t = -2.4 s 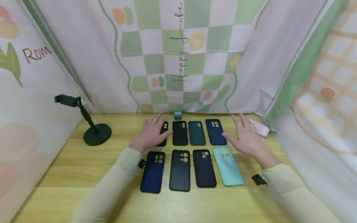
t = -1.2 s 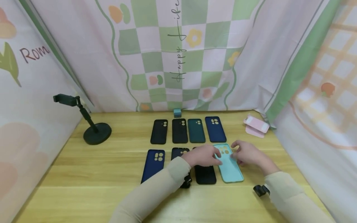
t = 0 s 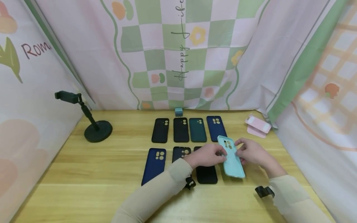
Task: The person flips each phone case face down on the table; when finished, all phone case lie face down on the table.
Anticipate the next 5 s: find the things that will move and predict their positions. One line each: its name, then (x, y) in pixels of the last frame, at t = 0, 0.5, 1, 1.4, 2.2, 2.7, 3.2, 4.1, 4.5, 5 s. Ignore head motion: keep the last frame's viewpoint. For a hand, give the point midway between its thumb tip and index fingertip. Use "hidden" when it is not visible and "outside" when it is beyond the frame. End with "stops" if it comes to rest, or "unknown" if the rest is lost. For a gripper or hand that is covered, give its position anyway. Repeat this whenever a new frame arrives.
light turquoise phone case: (231, 157) (226, 153) (225, 155) (228, 152) (228, 154) (231, 158) (234, 162) (229, 166) stops
black phone case: (206, 171) (206, 171) (206, 171) (206, 171) (206, 171) (206, 171) (206, 171) (206, 171) (206, 171) (203, 161)
left hand: (234, 158) (230, 154) (233, 155) (234, 155) (229, 153) (232, 158) (234, 158) (208, 166) stops
right hand: (242, 150) (236, 135) (228, 133) (235, 132) (241, 134) (241, 140) (241, 144) (220, 144) (218, 150) (217, 154)

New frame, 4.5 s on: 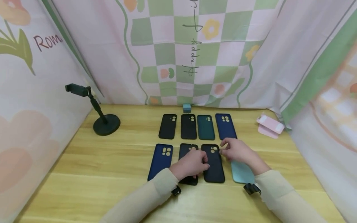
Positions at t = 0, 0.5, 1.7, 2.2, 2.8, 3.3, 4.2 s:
black phone case: (213, 164) (215, 164) (211, 155) (214, 160) (213, 159) (214, 154) (211, 153)
left hand: (216, 165) (216, 166) (215, 155) (217, 158) (218, 156) (218, 150) (219, 152)
right hand: (227, 150) (226, 153) (227, 141) (219, 136) (218, 136) (219, 133) (223, 133)

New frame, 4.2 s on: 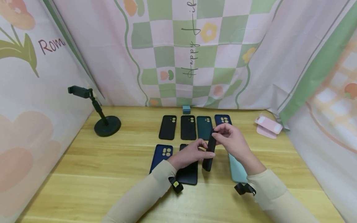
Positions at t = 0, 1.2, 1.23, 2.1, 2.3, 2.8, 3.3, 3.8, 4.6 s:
black phone case: (210, 151) (214, 154) (214, 154) (214, 161) stops
charcoal phone case: (188, 170) (188, 170) (188, 170) (188, 170) (188, 170) (188, 170) (188, 170) (180, 162) (185, 154)
left hand: (217, 152) (217, 153) (217, 153) (214, 156) (203, 154) (186, 151) (187, 155) (186, 159) (190, 159)
right hand: (221, 133) (229, 140) (229, 141) (219, 146) (213, 147) (201, 150) (202, 151) (201, 151) (207, 142)

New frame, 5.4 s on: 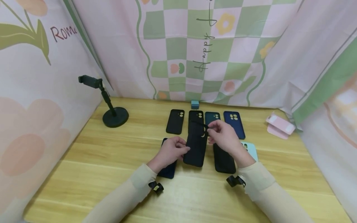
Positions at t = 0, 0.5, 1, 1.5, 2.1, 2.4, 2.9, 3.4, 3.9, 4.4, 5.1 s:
charcoal phone case: (196, 144) (198, 152) (200, 150) (201, 149) (201, 148) (201, 148) (198, 152) (198, 155) (197, 159) stops
left hand: (196, 147) (200, 152) (206, 154) (204, 149) (201, 148) (200, 147) (199, 150) (200, 148) (193, 148) (171, 150) (167, 160)
right hand: (215, 128) (207, 129) (206, 130) (211, 130) (217, 128) (218, 131) (215, 139) (215, 141) (215, 141) (199, 144) (183, 140)

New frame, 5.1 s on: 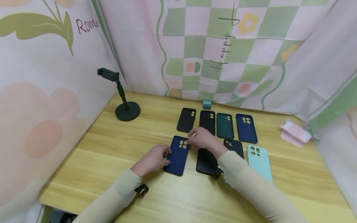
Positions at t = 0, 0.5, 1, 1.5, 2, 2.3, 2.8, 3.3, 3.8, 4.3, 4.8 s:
navy blue phone case: (177, 156) (176, 156) (179, 153) (181, 146) (187, 148) (188, 147) (186, 146) (185, 149) (185, 156) (187, 159) (187, 159)
left hand: (178, 158) (177, 158) (181, 157) (180, 150) (187, 152) (191, 155) (184, 150) (183, 152) (183, 151) (185, 132) (187, 123)
right hand: (195, 139) (195, 141) (197, 138) (198, 132) (194, 126) (196, 126) (201, 128) (202, 133) (200, 138) (201, 125) (199, 119)

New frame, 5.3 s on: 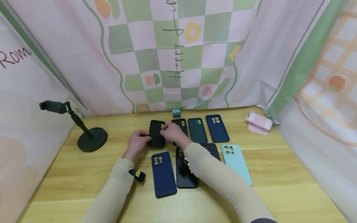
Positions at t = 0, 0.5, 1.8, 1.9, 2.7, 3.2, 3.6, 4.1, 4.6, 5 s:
left hand: (158, 136) (155, 135) (160, 135) (160, 135) (158, 136) (157, 138) (159, 135) (178, 133) (182, 137) (181, 134)
right hand: (169, 130) (171, 125) (167, 120) (166, 120) (173, 123) (171, 126) (181, 123) (194, 123) (190, 127) (189, 126)

